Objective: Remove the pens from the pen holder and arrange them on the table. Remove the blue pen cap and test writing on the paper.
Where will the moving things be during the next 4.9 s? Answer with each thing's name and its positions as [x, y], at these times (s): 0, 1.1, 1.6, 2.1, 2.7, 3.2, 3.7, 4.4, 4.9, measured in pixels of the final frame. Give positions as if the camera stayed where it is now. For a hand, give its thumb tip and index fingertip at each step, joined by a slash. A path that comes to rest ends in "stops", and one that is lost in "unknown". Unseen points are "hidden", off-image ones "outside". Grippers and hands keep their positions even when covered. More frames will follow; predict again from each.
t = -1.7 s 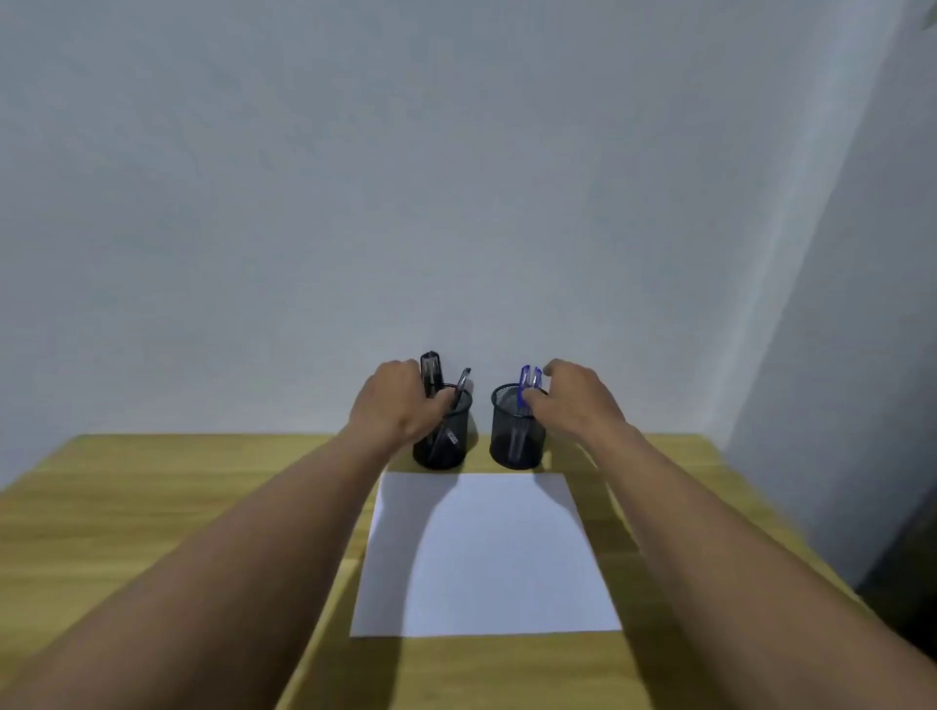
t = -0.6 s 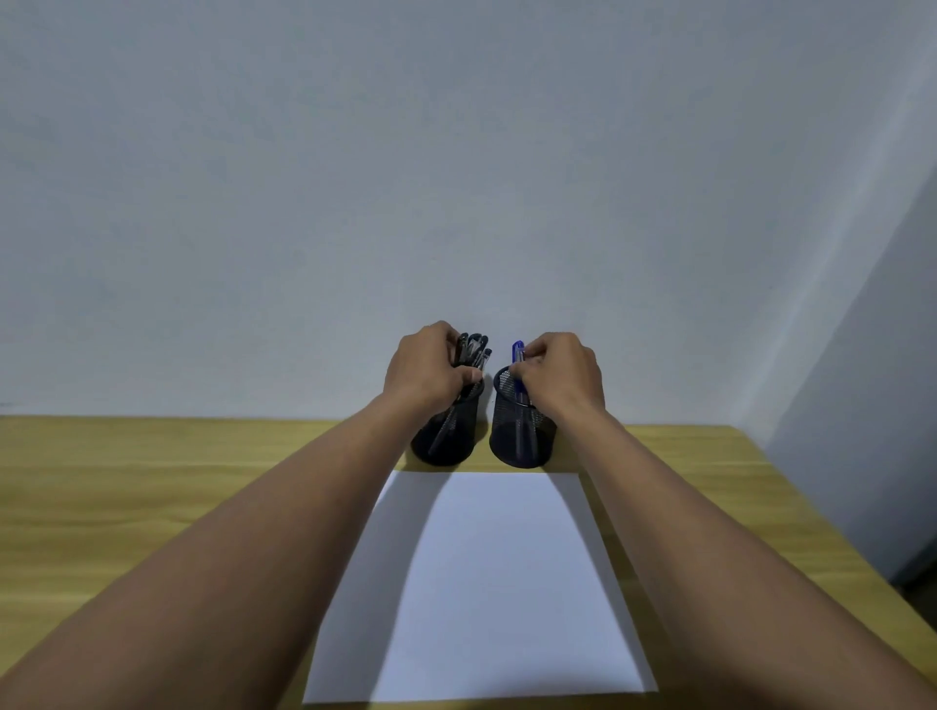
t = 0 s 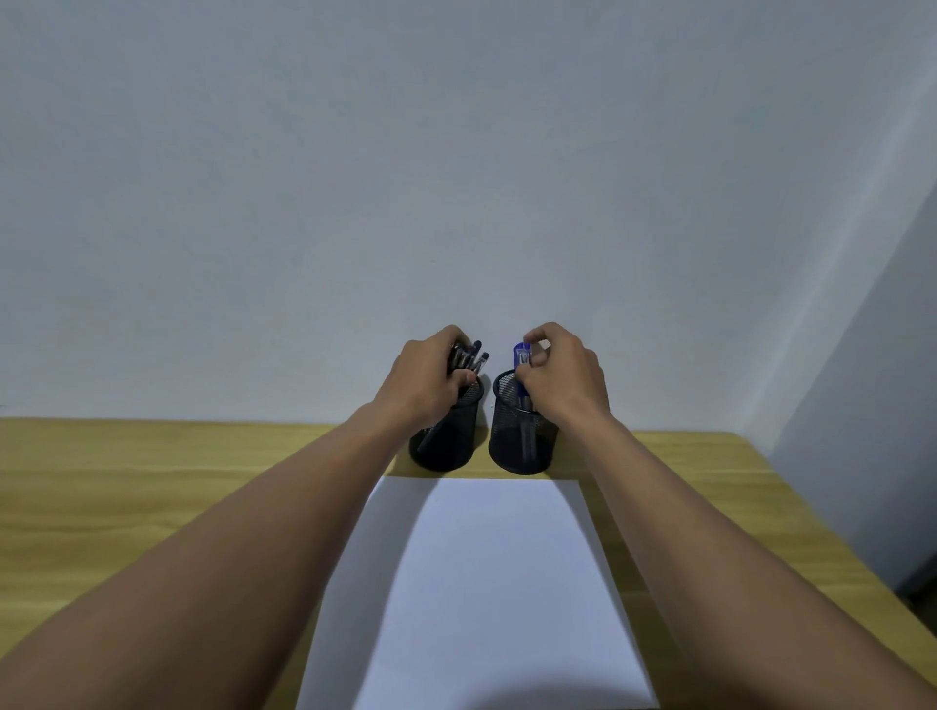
blue pen: [523, 386] [541, 339] [428, 387] [238, 640] [157, 696] outside outside [339, 550] [414, 512]
blue pen: [529, 386] [547, 342] [440, 398] [258, 644] [179, 703] outside [194, 690] stops
bunch of black pens: [464, 373] [459, 322] [242, 356] outside outside hidden hidden hidden hidden
blue pen cap: hidden hidden hidden hidden hidden hidden hidden [314, 668] [306, 547]
left hand: [471, 371]/[464, 355] [463, 295]/[473, 260] [304, 295]/[281, 253] [138, 522]/[101, 498] [152, 552]/[121, 562] outside outside/[91, 707] [207, 578]/[205, 530] [315, 565]/[330, 516]
right hand: [530, 369]/[523, 344] [557, 300]/[550, 265] [474, 344]/[479, 301] [293, 618]/[321, 581] [227, 664]/[270, 617] outside/[202, 695] outside/[205, 706] [323, 592]/[329, 604] [366, 523]/[365, 512]

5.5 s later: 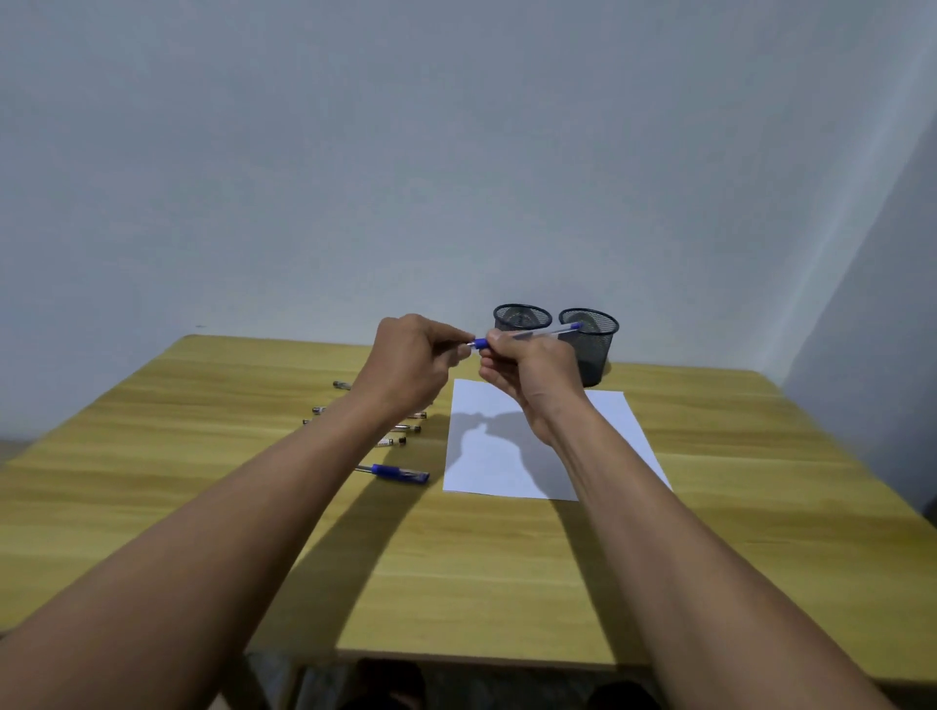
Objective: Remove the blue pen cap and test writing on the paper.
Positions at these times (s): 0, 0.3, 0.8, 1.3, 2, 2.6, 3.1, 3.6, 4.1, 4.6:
blue pen: [520, 337] [515, 348] [505, 330] [547, 357] [544, 388] [555, 382] [528, 364] [524, 368] [533, 369] [535, 366]
blue pen cap: [467, 347] [466, 358] [454, 338] [407, 346] [471, 365] [480, 374] stops
left hand: [463, 346]/[469, 334] [463, 354]/[472, 350] [448, 334]/[455, 334] [399, 347]/[405, 343] [468, 371]/[468, 368] [492, 412]/[478, 386] [491, 418]/[479, 383] [490, 418]/[478, 384] [491, 418]/[478, 383] [489, 417]/[473, 390]
right hand: [489, 337]/[485, 342] [488, 348]/[485, 355] [475, 327]/[472, 336] [523, 356]/[521, 362] [518, 379]/[508, 388] [525, 383]/[518, 391] [498, 369]/[505, 378] [495, 374]/[504, 380] [508, 377]/[513, 385] [509, 376]/[515, 385]

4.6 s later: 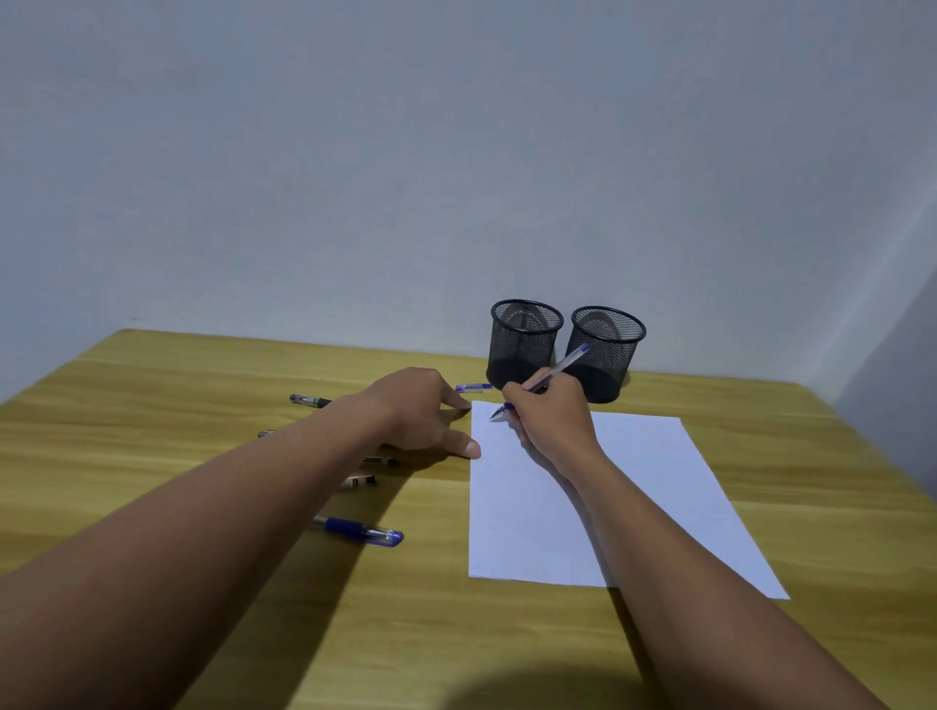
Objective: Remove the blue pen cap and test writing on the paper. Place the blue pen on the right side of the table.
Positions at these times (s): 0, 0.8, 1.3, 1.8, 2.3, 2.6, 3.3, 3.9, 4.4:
blue pen: [542, 382] [579, 360] [611, 372] [619, 380] [597, 392] [666, 401] [860, 453] [870, 457] [866, 460]
blue pen cap: [473, 388] [465, 366] [536, 373] [543, 376] [537, 372] [609, 377] [822, 421] [834, 418] [827, 421]
left hand: [483, 448]/[464, 406] [458, 374]/[461, 371] [523, 374]/[525, 365] [525, 380]/[530, 367] [519, 377]/[529, 368] [619, 383]/[604, 360] [836, 480]/[782, 435] [844, 480]/[787, 429] [699, 454]/[664, 406]
right hand: [509, 393]/[516, 405] [542, 355]/[543, 367] [577, 364]/[580, 370] [577, 375]/[580, 381] [643, 410]/[643, 406] [724, 426]/[715, 428] [901, 468]/[877, 473] [888, 467]/[892, 462] [754, 439]/[740, 411]

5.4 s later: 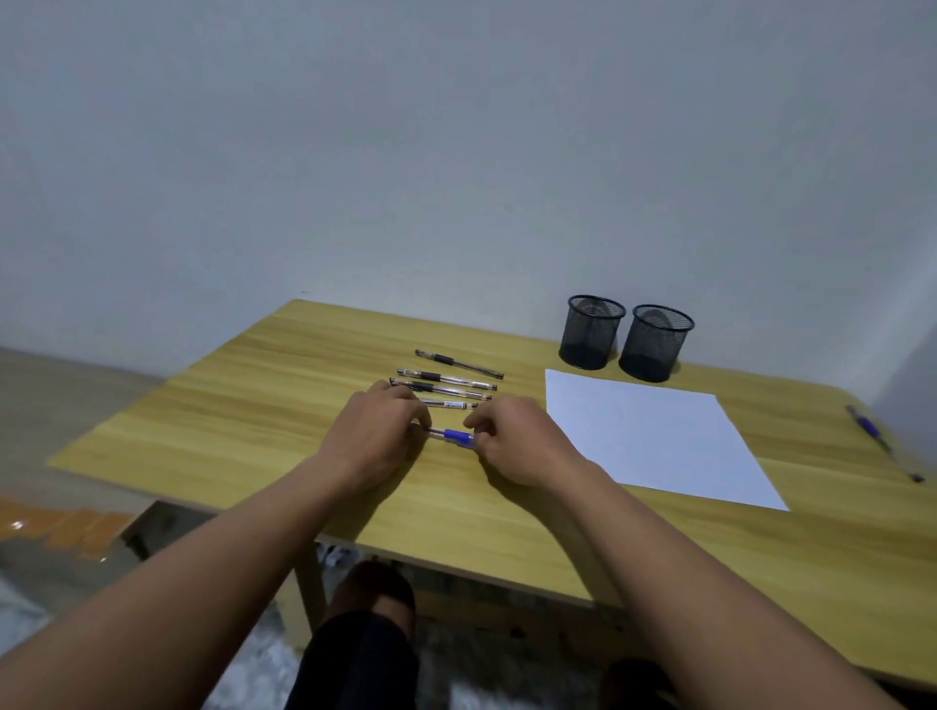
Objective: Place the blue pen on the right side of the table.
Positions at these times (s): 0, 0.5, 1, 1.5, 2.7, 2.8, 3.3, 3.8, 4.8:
blue pen: [447, 435] [510, 375] [627, 338] [629, 324] [630, 374] [630, 375] [610, 362] [611, 370] [627, 366]
blue pen cap: hidden hidden [570, 357] [575, 327] [563, 361] stops
left hand: [428, 425]/[434, 417] [479, 355]/[488, 316] [565, 363]/[573, 352] [566, 328]/[578, 323] [554, 356]/[555, 354] [561, 379]/[554, 366] [570, 409]/[558, 377] stops
right hand: [479, 429]/[464, 416] [517, 390]/[516, 391] [591, 349]/[592, 350] [594, 325]/[590, 330] [608, 372]/[600, 378] [608, 372]/[601, 378] [581, 369]/[584, 376] [583, 378]/[585, 384] [600, 370]/[601, 379]

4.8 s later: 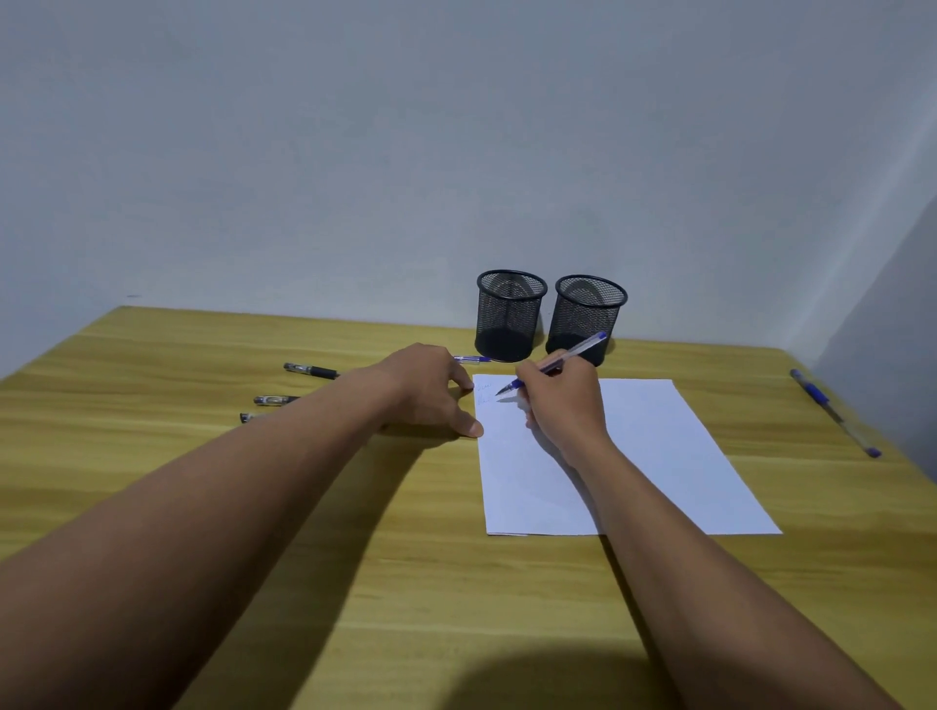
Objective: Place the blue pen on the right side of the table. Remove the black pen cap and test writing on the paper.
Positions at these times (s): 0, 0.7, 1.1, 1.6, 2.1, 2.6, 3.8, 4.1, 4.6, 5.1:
blue pen: [552, 363] [573, 344] [584, 325] [660, 312] [656, 333] [746, 369] [831, 428] [828, 428] stops
black pen: [235, 449] [235, 449] [235, 449] [235, 449] [235, 449] [235, 449] [235, 449] [235, 449] [235, 449] [287, 451]
blue pen cap: [471, 359] [470, 365] [508, 336] [583, 316] [585, 335] [690, 341] [793, 391] [788, 390] [780, 389] [780, 389]
left hand: [486, 427]/[468, 383] [446, 362]/[459, 365] [489, 337]/[498, 339] [580, 324]/[579, 313] [573, 341]/[578, 340] [702, 339]/[680, 320] [800, 432]/[757, 384] [722, 414]/[691, 362] [370, 452]/[367, 414] [214, 466]/[230, 449]
right hand: [521, 367]/[524, 378] [550, 338]/[544, 348] [563, 322]/[560, 324] [624, 303]/[625, 312] [659, 326]/[652, 328] [799, 391]/[793, 394] [849, 434]/[865, 428] [800, 400]/[809, 384] [439, 429]/[445, 395] [311, 463]/[304, 447]

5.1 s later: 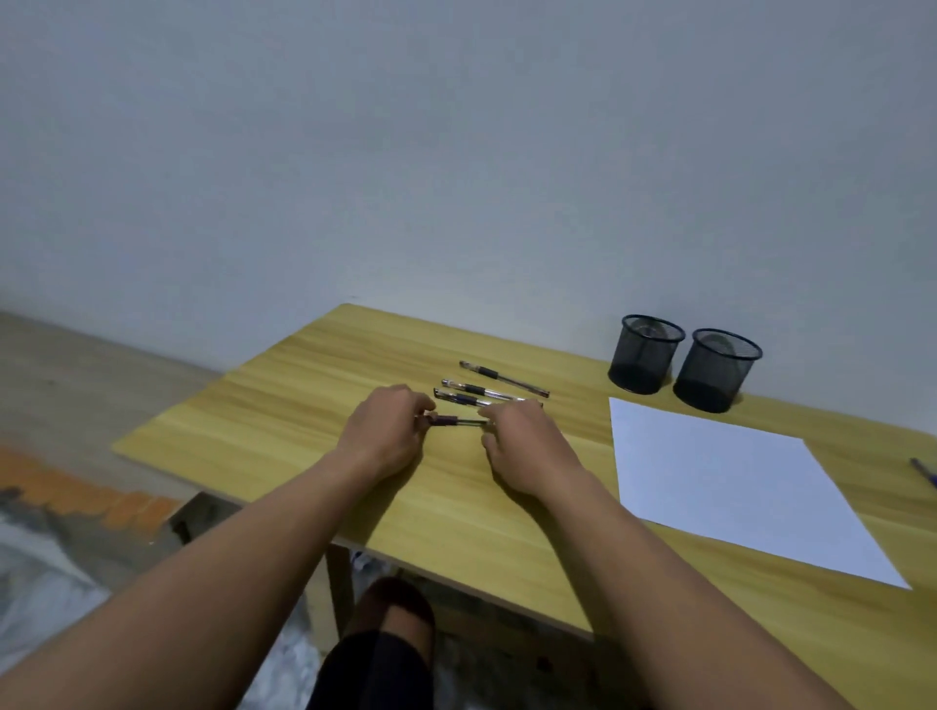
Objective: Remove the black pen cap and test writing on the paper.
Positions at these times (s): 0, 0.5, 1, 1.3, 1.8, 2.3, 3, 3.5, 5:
black pen: [466, 422] [513, 378] [593, 354] [637, 354] [658, 370] [665, 375] [677, 428] [677, 426] [669, 429]
black pen cap: [430, 420] [508, 359] [573, 345] [602, 340] [635, 357] [637, 352] [619, 392] stops
left hand: [427, 416]/[433, 409] [505, 355]/[514, 350] [568, 350]/[575, 331] [606, 348]/[611, 331] [627, 344]/[630, 358] [631, 350]/[631, 357] [612, 391]/[611, 389] [632, 455]/[608, 421] [637, 461]/[620, 416]
right hand: [490, 430]/[482, 420] [534, 388]/[530, 395] [637, 346]/[630, 357] [647, 346]/[642, 354] [672, 353]/[666, 364] [667, 357]/[667, 365] [661, 405]/[653, 409] [663, 407]/[654, 419] [652, 421]/[655, 433]

